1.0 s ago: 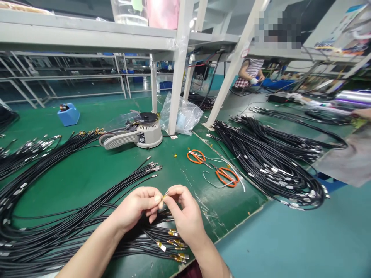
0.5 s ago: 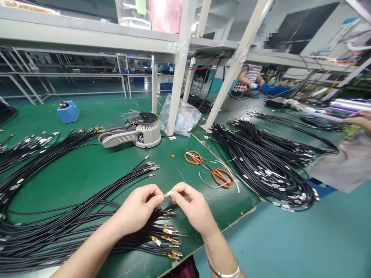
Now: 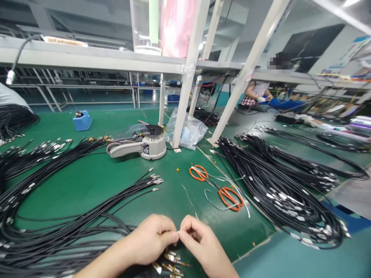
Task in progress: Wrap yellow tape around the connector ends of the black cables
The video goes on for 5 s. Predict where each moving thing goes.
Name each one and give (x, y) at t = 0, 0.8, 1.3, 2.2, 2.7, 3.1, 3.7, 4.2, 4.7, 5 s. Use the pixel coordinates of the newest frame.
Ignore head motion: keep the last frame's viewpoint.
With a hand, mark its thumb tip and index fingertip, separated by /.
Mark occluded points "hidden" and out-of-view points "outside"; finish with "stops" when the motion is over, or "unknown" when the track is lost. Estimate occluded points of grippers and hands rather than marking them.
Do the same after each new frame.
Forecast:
black cable with metal connector: hidden (157, 192) (157, 190) (152, 200) (151, 200) (151, 200) (150, 199) (151, 200) (151, 202) (152, 203)
piece of yellow tape: hidden (161, 138) (167, 197) (152, 208) (152, 208) (151, 209) (149, 207) (149, 202) stops
left hand: (179, 237)/(175, 252) (150, 191)/(152, 196) (153, 191)/(158, 190) (143, 206)/(152, 208) (140, 208)/(152, 207) (139, 209)/(152, 206) (140, 208)/(151, 200) (144, 204)/(148, 201) (143, 204)/(149, 205) (146, 204)/(148, 211)
right hand: (178, 233)/(183, 243) (161, 132)/(162, 133) (170, 197)/(165, 197) (149, 220)/(148, 206) (150, 221)/(148, 206) (148, 220)/(146, 206) (147, 218)/(145, 204) (152, 202)/(152, 207) (151, 208)/(149, 211) (153, 207)/(150, 208)

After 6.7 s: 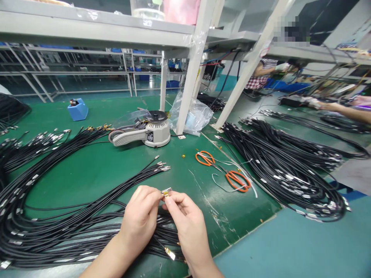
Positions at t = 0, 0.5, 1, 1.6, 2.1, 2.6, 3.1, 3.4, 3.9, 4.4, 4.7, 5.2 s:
black cable with metal connector: (166, 191) (168, 191) (166, 187) (165, 189) (166, 190) (165, 189) (164, 188) (163, 189) (160, 208) (172, 203) (175, 204) (178, 212)
piece of yellow tape: (166, 195) (166, 193) (164, 193) (163, 191) (164, 192) (163, 191) (162, 191) (161, 191) (159, 210) (171, 204) (174, 205) (175, 212)
left hand: (158, 196)/(166, 199) (157, 197)/(169, 195) (156, 195)/(165, 188) (159, 192)/(161, 196) (164, 193)/(162, 200) (165, 192)/(161, 200) (165, 191)/(161, 202) (163, 192)/(160, 203) (160, 208)/(155, 222) (170, 205)/(175, 204) (172, 205)/(177, 214) (169, 213)/(175, 196)
right hand: (166, 197)/(165, 201) (166, 196)/(165, 200) (165, 195)/(162, 197) (165, 196)/(163, 197) (166, 195)/(164, 198) (164, 193)/(162, 197) (163, 193)/(161, 197) (162, 193)/(160, 197) (158, 207)/(157, 209) (174, 200)/(177, 207) (178, 203)/(178, 210) (180, 211)/(178, 209)

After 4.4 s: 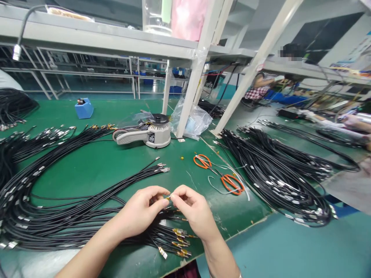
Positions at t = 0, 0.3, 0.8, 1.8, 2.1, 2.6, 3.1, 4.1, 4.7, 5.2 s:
black cable with metal connector: (170, 197) (172, 199) (174, 206) (176, 209) hidden hidden hidden hidden hidden hidden
black cable with metal connector: hidden hidden hidden hidden (162, 166) (158, 170) (152, 177) (163, 187) stops
piece of yellow tape: (168, 198) (171, 200) (172, 206) hidden hidden hidden hidden hidden hidden hidden
piece of yellow tape: hidden hidden hidden hidden hidden hidden (148, 130) (162, 190) stops
left hand: (168, 199)/(172, 199) (169, 200)/(173, 208) (166, 207)/(172, 192) (164, 186)/(167, 186) (161, 168)/(163, 173) unknown
right hand: (171, 195)/(174, 201) (175, 198)/(175, 204) (177, 205)/(174, 204) (180, 206)/(178, 212) (188, 186)/(185, 187) (155, 123)/(153, 125) (153, 120)/(151, 122) (161, 190)/(162, 197) (160, 189)/(161, 196) (162, 187)/(159, 195)

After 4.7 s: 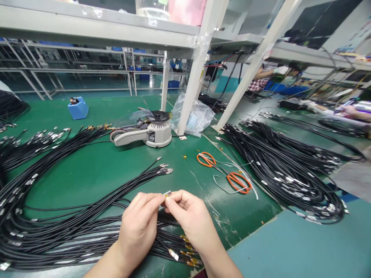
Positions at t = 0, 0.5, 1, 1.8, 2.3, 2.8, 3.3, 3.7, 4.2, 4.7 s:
black cable with metal connector: (167, 194) (168, 194) (165, 192) (165, 196) (164, 195) (163, 195) (162, 195) (159, 204) (171, 208) (180, 230)
piece of yellow tape: (168, 196) (167, 197) (164, 195) (162, 198) (161, 198) (161, 198) (160, 197) (156, 208) (168, 209) hidden
left hand: (156, 203)/(167, 198) (158, 201)/(166, 192) (157, 199)/(163, 198) (163, 198)/(161, 208) (161, 196)/(159, 208) (163, 197)/(158, 209) (160, 196)/(157, 209) (156, 207)/(150, 220) (169, 212)/(170, 218) (177, 228)/(173, 242)
right hand: (164, 196)/(166, 204) (166, 194)/(163, 202) (171, 198)/(168, 195) (165, 199)/(162, 204) (164, 200)/(160, 203) (163, 200)/(160, 204) (162, 198)/(160, 204) (158, 205)/(157, 200) (172, 206)/(175, 215) (183, 227)/(186, 237)

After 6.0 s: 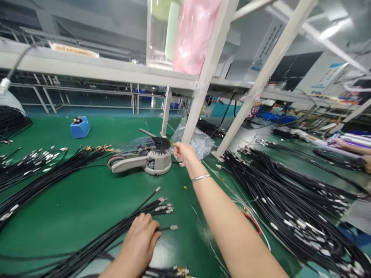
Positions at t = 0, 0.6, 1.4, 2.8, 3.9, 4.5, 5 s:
black cable with metal connector: (173, 227) (172, 225) (171, 247) (170, 242) (167, 247) (167, 247) (167, 254)
piece of yellow tape: (173, 146) (190, 268) (171, 259) (169, 250) (164, 250) (164, 250) (164, 258)
left hand: (155, 230)/(159, 232) (165, 229)/(170, 227) (160, 257)/(171, 261) (160, 251)/(165, 244) (164, 251)/(160, 264) (165, 251)/(160, 264) (168, 260)/(161, 275)
right hand: (174, 140)/(173, 142) outside/(186, 261) outside/(172, 257) (174, 257)/(170, 253) (168, 256)/(164, 260) stops

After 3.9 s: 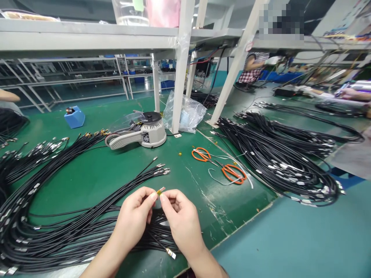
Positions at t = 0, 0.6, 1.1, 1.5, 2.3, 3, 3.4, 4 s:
black cable with metal connector: (161, 190) (161, 190) (160, 193) (160, 204) (178, 211) hidden hidden hidden
black cable with metal connector: hidden hidden hidden hidden hidden hidden (167, 167) (173, 172)
piece of yellow tape: (159, 192) (159, 192) (158, 196) (158, 207) hidden hidden hidden hidden
piece of yellow tape: hidden hidden hidden hidden hidden hidden (163, 114) (184, 184)
left hand: (158, 193)/(157, 202) (159, 191)/(157, 201) (160, 195)/(157, 206) (161, 205)/(157, 216) (172, 214)/(175, 225) (155, 172)/(159, 177) (160, 171)/(164, 167) (166, 176)/(172, 171)
right hand: (162, 195)/(160, 199) (161, 194)/(159, 198) (160, 194)/(160, 200) (162, 203)/(158, 203) (181, 212)/(182, 219) (184, 154)/(182, 156) (164, 113)/(165, 115) (193, 191)/(183, 185)

